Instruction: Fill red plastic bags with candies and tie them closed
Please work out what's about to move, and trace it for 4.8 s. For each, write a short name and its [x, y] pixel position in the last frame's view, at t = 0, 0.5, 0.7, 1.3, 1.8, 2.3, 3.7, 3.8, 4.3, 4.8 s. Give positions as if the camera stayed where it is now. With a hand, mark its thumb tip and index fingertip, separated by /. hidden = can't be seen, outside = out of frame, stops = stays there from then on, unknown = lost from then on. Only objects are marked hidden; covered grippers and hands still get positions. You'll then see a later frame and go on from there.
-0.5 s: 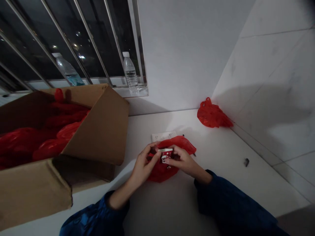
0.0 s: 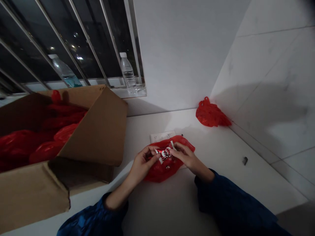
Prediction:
red plastic bag of candies: [165, 165] [163, 164] [164, 162] [163, 162] [163, 162] [170, 159] [175, 161] [174, 159] [171, 160] [165, 154]
red and white wrapped candy: [165, 153] [170, 146] [167, 160] [165, 161] [165, 161] hidden hidden hidden hidden hidden
left hand: [160, 155]/[159, 152] [153, 153]/[156, 150] [159, 167]/[162, 166] [142, 165]/[142, 162] [143, 175]/[146, 165] [130, 139]/[128, 136] [165, 140]/[167, 126] [164, 134]/[168, 126] [157, 129]/[158, 126] [146, 123]/[144, 116]
right hand: [170, 150]/[169, 153] [172, 148]/[175, 152] [169, 152]/[173, 156] [184, 145]/[182, 142] [187, 142]/[189, 143] [198, 112]/[196, 115] [173, 139]/[171, 135] [174, 140]/[171, 136] [180, 149]/[185, 152] [189, 143]/[191, 144]

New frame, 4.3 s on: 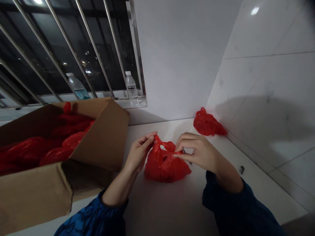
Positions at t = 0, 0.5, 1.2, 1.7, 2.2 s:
red plastic bag of candies: [166, 164] [161, 159] [163, 164] [163, 166] [162, 167]
left hand: [155, 137]/[156, 134] [146, 131]/[145, 125] [163, 158]/[161, 147] [162, 162]/[160, 152] [162, 162]/[160, 153]
right hand: [174, 154]/[179, 158] [182, 149]/[184, 150] [157, 174]/[160, 149] [158, 178]/[160, 153] [158, 179]/[160, 153]

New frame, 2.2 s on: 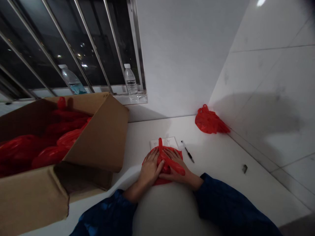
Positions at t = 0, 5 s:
red plastic bag of candies: [164, 165] [76, 125]
right hand: [159, 178]/[161, 151] [169, 192]/[173, 199]

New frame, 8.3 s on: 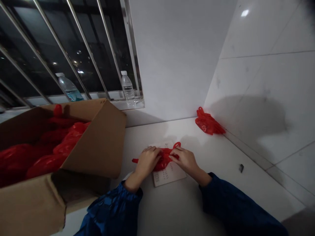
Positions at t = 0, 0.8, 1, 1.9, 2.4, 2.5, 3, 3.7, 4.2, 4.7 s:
red plastic bag of candies: [162, 159] [163, 160] [161, 160] [169, 162] [167, 164] [162, 166] [165, 167] [164, 165] [163, 167] [164, 168]
left hand: [159, 155]/[161, 154] [148, 151]/[149, 153] [145, 152]/[147, 151] [159, 156]/[163, 150] [145, 151]/[147, 150] [148, 154]/[149, 158] [144, 160]/[145, 164] [158, 164]/[159, 163] [153, 180]/[147, 159] [161, 170]/[161, 157]
right hand: [171, 155]/[172, 155] [182, 151]/[182, 153] [182, 154]/[183, 155] [180, 155]/[180, 149] [184, 151]/[180, 147] [173, 159]/[170, 161] [177, 160]/[173, 163] [172, 163]/[167, 154] [176, 177]/[171, 151] [171, 166]/[169, 156]

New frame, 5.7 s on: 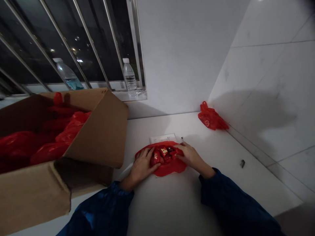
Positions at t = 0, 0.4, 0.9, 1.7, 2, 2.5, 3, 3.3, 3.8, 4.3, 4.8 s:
small dark red wrapped candy: [170, 150] [170, 150] [170, 150] [167, 153] [171, 144] [162, 158] [161, 157] [161, 156] [158, 157] [161, 162] [161, 164]
left hand: [159, 163]/[156, 147] [159, 163]/[155, 147] [159, 162]/[155, 145] [159, 159]/[161, 150] [159, 158]/[160, 149] [160, 155]/[155, 162] [158, 153]/[157, 158] [157, 153]/[157, 161] [156, 154]/[156, 160] [160, 155]/[159, 158] [160, 156]/[158, 162]
right hand: [178, 154]/[173, 147] [180, 151]/[174, 147] [174, 150]/[171, 145] [168, 150]/[167, 151] [176, 144]/[174, 143] [166, 154]/[167, 158] [166, 155]/[167, 157] [167, 160]/[163, 164] [165, 167]/[163, 163] [162, 168]/[171, 171] [160, 173]/[170, 173]

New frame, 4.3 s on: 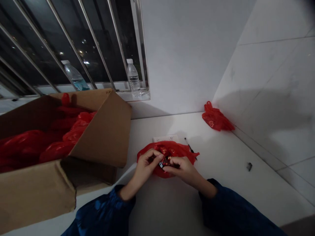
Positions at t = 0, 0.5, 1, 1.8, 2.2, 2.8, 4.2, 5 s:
small dark red wrapped candy: [163, 163] [163, 165] [165, 168] [173, 156] [178, 153] [183, 153] stops
left hand: [163, 155]/[162, 159] [163, 156]/[161, 163] [163, 155]/[161, 164] [159, 162]/[159, 152] [158, 159]/[156, 155] [157, 152]/[158, 152] [161, 153]/[157, 161] [160, 153]/[157, 162]
right hand: [164, 168]/[174, 172] [163, 173]/[172, 174] [163, 176]/[164, 172] [171, 158]/[171, 155] [173, 153]/[173, 152] [173, 153]/[178, 150] [171, 157]/[172, 152] [173, 153]/[172, 152]

